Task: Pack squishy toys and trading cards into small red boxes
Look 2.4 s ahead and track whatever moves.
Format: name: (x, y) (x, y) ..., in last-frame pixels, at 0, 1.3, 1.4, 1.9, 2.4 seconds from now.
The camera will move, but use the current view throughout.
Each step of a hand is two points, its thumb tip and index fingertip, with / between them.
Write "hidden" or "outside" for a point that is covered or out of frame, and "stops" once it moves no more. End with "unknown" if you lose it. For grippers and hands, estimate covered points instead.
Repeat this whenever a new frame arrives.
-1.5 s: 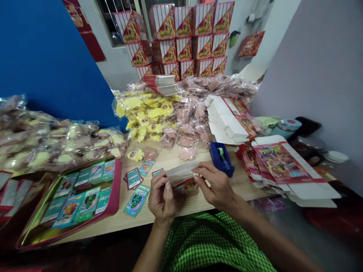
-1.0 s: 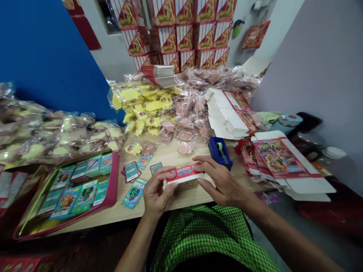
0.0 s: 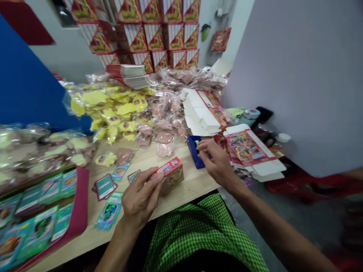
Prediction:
small red printed box: (170, 175) (172, 171) (174, 170) (175, 169) (177, 166)
left hand: (161, 181)/(165, 175) (172, 174)/(171, 165) (172, 175)/(171, 166) (173, 175)/(171, 166) (173, 176)/(178, 168)
right hand: (200, 155)/(196, 157) (179, 171)/(174, 163) (181, 171)/(179, 171) (180, 175)/(183, 146) (177, 174)/(182, 151)

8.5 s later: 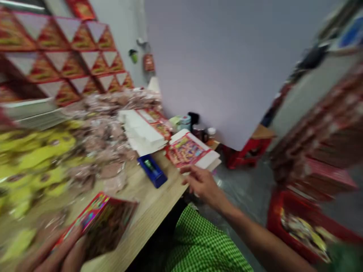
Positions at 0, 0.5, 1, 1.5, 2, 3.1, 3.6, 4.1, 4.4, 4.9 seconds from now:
small red printed box: hidden (89, 224) (78, 227) (61, 238) (66, 239) (99, 259) (99, 259) (99, 259) (99, 259) (122, 240)
green card with dark red border: hidden (67, 255) (67, 255) (67, 255) (67, 255) (67, 255) outside outside outside outside
right hand: (183, 179)/(176, 173) (154, 175)/(155, 177) (164, 186)/(165, 189) (100, 227)/(101, 195) (104, 226)/(110, 188) (115, 215)/(105, 209) outside outside outside (129, 189)/(124, 199)

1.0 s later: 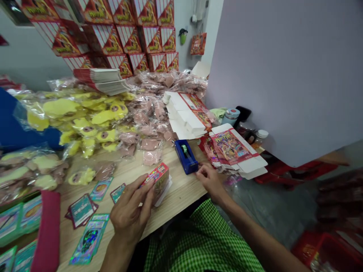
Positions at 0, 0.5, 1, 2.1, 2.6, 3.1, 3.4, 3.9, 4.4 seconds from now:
small red printed box: (158, 182) (146, 186) (145, 187) (153, 212) (153, 213) (153, 213) (153, 213) (169, 206) (167, 191)
teal holographic trading card: (90, 239) (90, 239) (90, 239) (90, 239) (104, 247) (91, 233) (81, 242) (83, 239) (83, 239)
green card with dark red border: (119, 193) (119, 193) (119, 193) (119, 193) (124, 224) (122, 211) (119, 216) (122, 212) (122, 212)
yellow and blue card packet: hidden hidden hidden hidden hidden hidden hidden (170, 173) (182, 166)
left hand: (151, 188)/(155, 182) (150, 190)/(151, 183) (152, 190)/(156, 181) (138, 205)/(138, 204) outside/(97, 255) (73, 269)/(89, 245) (50, 264)/(65, 248) (174, 207)/(161, 171) (173, 196)/(156, 170)
right hand: (199, 173)/(201, 177) (156, 188)/(152, 161) (156, 188)/(158, 158) (163, 183)/(154, 174) (135, 244)/(120, 235) (127, 228)/(124, 232) (127, 215)/(125, 220) (173, 165)/(167, 172) (194, 161)/(188, 154)

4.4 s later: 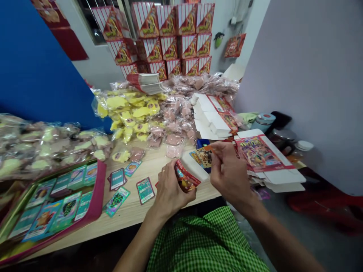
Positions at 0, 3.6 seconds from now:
small red printed box: (187, 175) (128, 188)
left hand: (190, 186)/(178, 159) (153, 186)/(154, 170)
right hand: (215, 154)/(210, 147) (116, 105)/(121, 119)

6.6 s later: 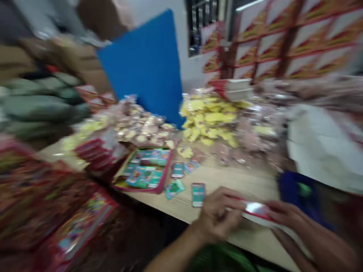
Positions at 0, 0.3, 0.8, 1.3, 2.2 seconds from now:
small red printed box: (261, 216) (258, 211) (264, 218) (281, 212) (281, 208)
left hand: (245, 217)/(253, 214) (237, 206)/(248, 201) (247, 217)/(263, 215) (266, 212)/(278, 211) (268, 216)/(278, 216)

